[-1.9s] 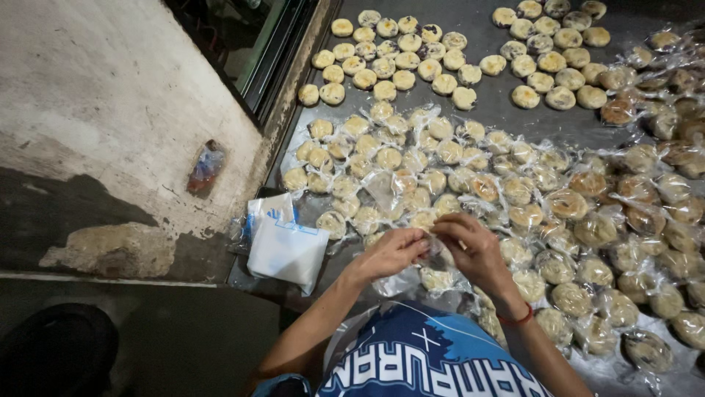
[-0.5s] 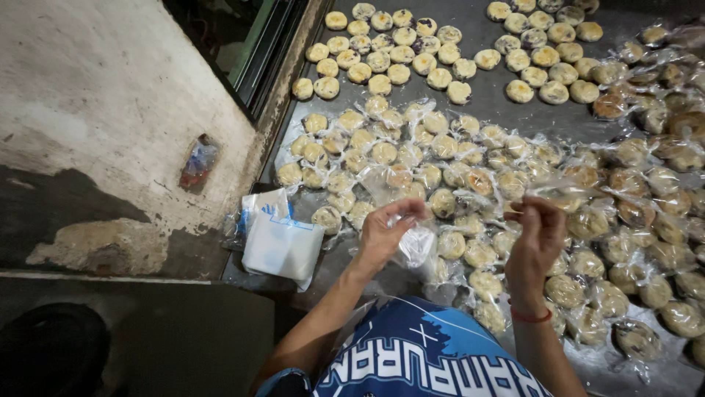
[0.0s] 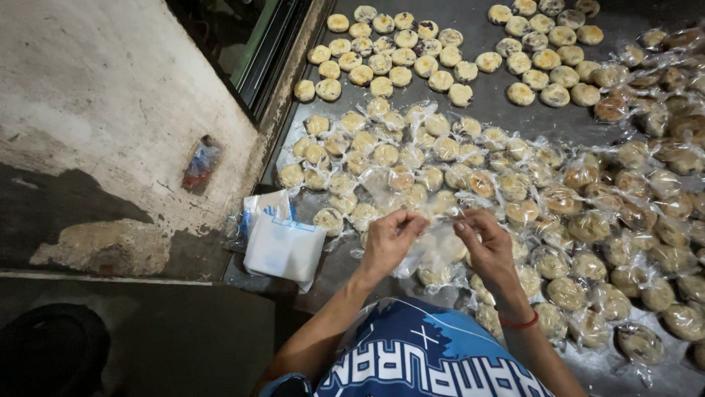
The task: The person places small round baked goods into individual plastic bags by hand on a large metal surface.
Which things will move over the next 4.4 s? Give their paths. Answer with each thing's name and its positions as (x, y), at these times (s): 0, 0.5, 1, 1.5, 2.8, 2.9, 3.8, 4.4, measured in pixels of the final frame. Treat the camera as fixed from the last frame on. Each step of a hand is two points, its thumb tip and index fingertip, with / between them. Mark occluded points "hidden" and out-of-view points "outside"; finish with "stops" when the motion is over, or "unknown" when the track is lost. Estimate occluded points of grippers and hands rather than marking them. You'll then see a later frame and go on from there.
bunch of clear plastic bags: (427, 245) (418, 243) (403, 214) (401, 180) (418, 238) (412, 249) (381, 210) (401, 258)
round pale pastry: (460, 95) (460, 95) (463, 86) (444, 100) (425, 239) (437, 190) (439, 244) hidden
left hand: (424, 223)/(424, 221) (403, 212)/(408, 214) (388, 208)/(398, 198) (404, 189)/(403, 175) (418, 219)/(415, 214) (416, 226)/(421, 221) (427, 222)/(432, 215) (435, 246)/(425, 232)
right hand: (456, 227)/(456, 227) (444, 216)/(450, 215) (460, 97)/(485, 96) (448, 107)/(455, 101) (455, 231)/(451, 225) (470, 236)/(462, 232) (445, 213)/(440, 209) (437, 227)/(432, 219)

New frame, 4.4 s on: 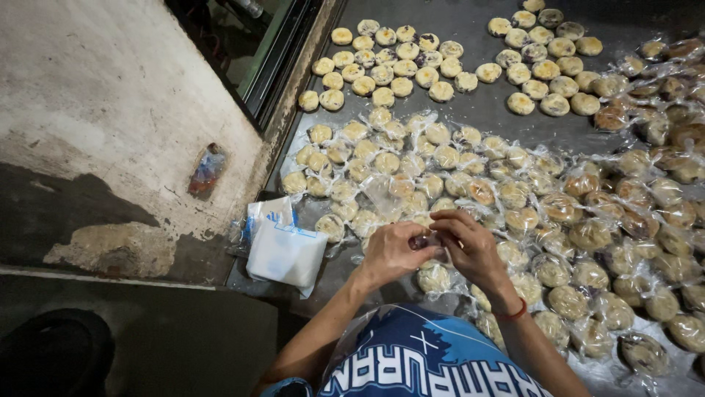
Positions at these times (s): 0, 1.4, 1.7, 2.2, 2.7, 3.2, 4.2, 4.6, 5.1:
bunch of clear plastic bags: (403, 265) (410, 256) (417, 242) (438, 241) (432, 256) (423, 203) (415, 244) (413, 258) (405, 245)
round pale pastry: hidden (438, 240) (559, 188) hidden hidden hidden hidden hidden hidden
round pale pastry: (441, 92) (441, 92) (441, 92) (441, 92) (441, 92) (441, 92) (436, 204) (433, 221) (430, 241)
left hand: (437, 252)/(427, 239) (427, 225)/(423, 227) (424, 234)/(415, 196) (431, 219)/(431, 214) (437, 228)/(437, 229) (418, 189)/(409, 179) (436, 214)/(425, 186) (423, 236)/(435, 194) (425, 209)/(422, 206)
right hand: (439, 233)/(434, 226) (459, 226)/(457, 229) (542, 209)/(533, 209) (461, 222)/(455, 219) (446, 235)/(453, 220) (453, 163)/(454, 157) (436, 208)/(439, 176) (435, 248)/(432, 231) (464, 217)/(462, 223)

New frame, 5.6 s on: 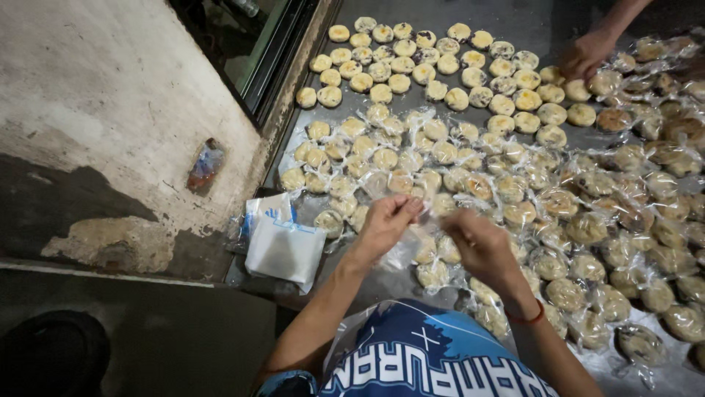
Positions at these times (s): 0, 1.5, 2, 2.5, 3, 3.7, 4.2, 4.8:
bunch of clear plastic bags: (403, 247) (421, 250) (454, 232) (435, 252) (412, 217) (419, 205) (440, 218) (427, 228)
round pale pastry: (551, 137) (551, 137) (551, 137) (551, 137) (551, 137) (555, 125) (485, 165) (458, 202)
left hand: (423, 198)/(426, 212) (436, 216)/(434, 219) (457, 216)/(456, 203) (442, 219)/(441, 216) (400, 194)/(398, 187) (421, 188)/(422, 172) (446, 188)/(445, 158) (437, 211)/(442, 172)
right hand: (446, 230)/(442, 228) (473, 217)/(467, 215) (475, 229)/(476, 208) (459, 219)/(480, 204) (475, 171)/(477, 166) (545, 128)/(555, 138) (468, 185)/(485, 169) (458, 229)/(454, 224)

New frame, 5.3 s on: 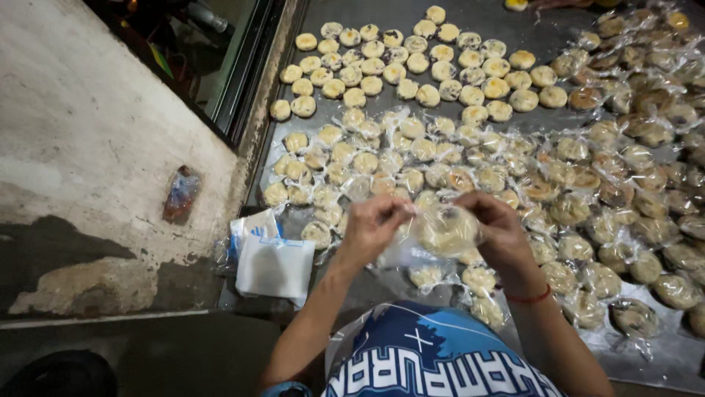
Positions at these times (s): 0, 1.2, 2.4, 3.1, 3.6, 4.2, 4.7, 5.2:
bunch of clear plastic bags: (403, 251) (406, 266) (430, 237) (409, 222) (398, 221) stops
round pale pastry: (446, 229) (426, 251) hidden hidden hidden hidden hidden hidden
round pale pastry: (475, 116) (475, 116) (475, 116) (475, 116) (470, 117) (473, 118) (475, 120) (463, 132)
left hand: (412, 219)/(418, 213) (424, 225)/(420, 227) (424, 209)/(425, 203) (399, 194)/(396, 193) (382, 224)/(397, 213) (386, 222)/(394, 210) (385, 226)/(393, 212) (396, 213)/(391, 196)
right hand: (460, 218)/(452, 212) (424, 231)/(422, 223) (458, 220)/(450, 218) (440, 169)/(440, 164) (464, 117)/(473, 103) (462, 119)/(484, 109) (465, 122)/(487, 104) (474, 131)/(476, 119)

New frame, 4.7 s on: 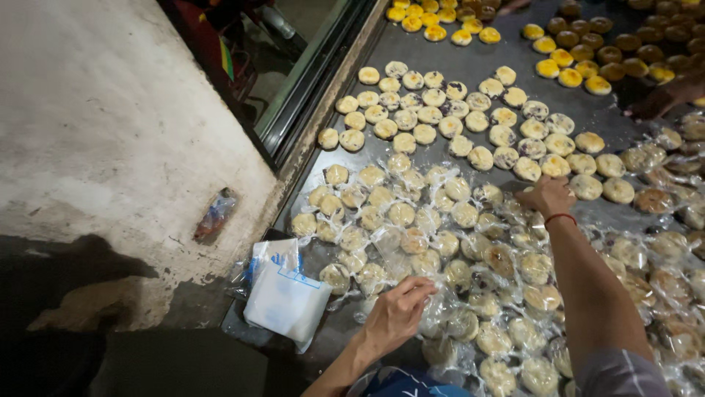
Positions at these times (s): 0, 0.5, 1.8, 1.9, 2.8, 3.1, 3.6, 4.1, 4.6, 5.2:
bunch of clear plastic bags: (434, 307) (436, 300) (442, 334) (447, 358) (418, 282) (409, 290) (443, 343) (446, 322) (467, 326) (466, 332)
round pale pastry: (529, 196) (519, 216) (484, 311) (493, 326) (464, 341) (470, 346) hidden hidden hidden hidden
left hand: (420, 303)/(432, 292) (432, 287)/(431, 268) (451, 307)/(453, 297) (457, 326)/(463, 321) (461, 313)/(460, 303) (456, 311)/(452, 303) (457, 307)/(453, 304) (456, 304)/(459, 275) (469, 296)/(471, 296) (473, 302)/(476, 301)
right hand: (518, 195)/(545, 182) (532, 220)/(536, 207) (506, 331)/(500, 324) (517, 341)/(513, 331) (472, 306)/(468, 306) (466, 318)/(459, 316) (468, 316)/(468, 312) (592, 320)/(587, 316) (512, 307)/(506, 301) (486, 312)/(495, 292)

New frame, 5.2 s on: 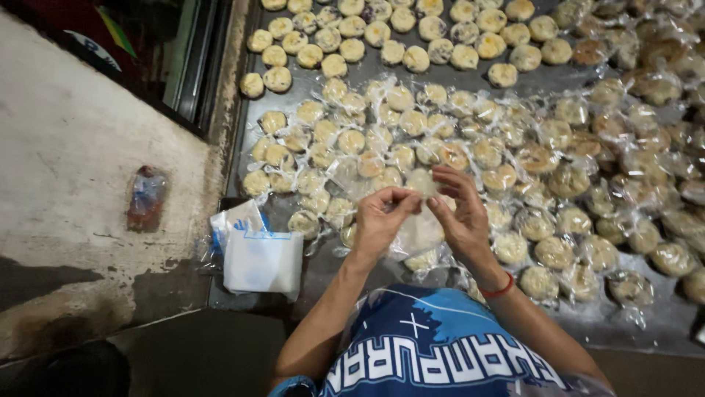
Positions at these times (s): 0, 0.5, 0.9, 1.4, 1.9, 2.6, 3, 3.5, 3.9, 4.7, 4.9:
bunch of clear plastic bags: (416, 225) (406, 225) (417, 230) (381, 185) (366, 164) (378, 183) (370, 161) (373, 162) (376, 207) (369, 241) hidden
round pale pastry: (502, 75) (502, 75) (502, 75) (502, 75) (481, 67) (450, 91) (395, 153) (396, 173) (398, 190) hidden hidden
left hand: (417, 196)/(420, 195) (415, 199)/(416, 193) (412, 196)/(417, 196) (374, 174)/(359, 161) (361, 166)/(360, 146) (367, 183)/(361, 151) (379, 176)/(370, 139) (393, 192)/(402, 146) (387, 186)/(382, 155) (384, 189)/(393, 195) (392, 219)/(397, 220)
right hand: (428, 201)/(433, 179) (423, 187)/(414, 189) (433, 186)/(440, 186) (495, 71)/(515, 73) (475, 65)/(510, 61) (454, 87)/(462, 86) (399, 156)/(416, 135) (397, 168)/(399, 160) (412, 195)/(407, 193) (406, 219)/(402, 216) (402, 226)/(395, 222)

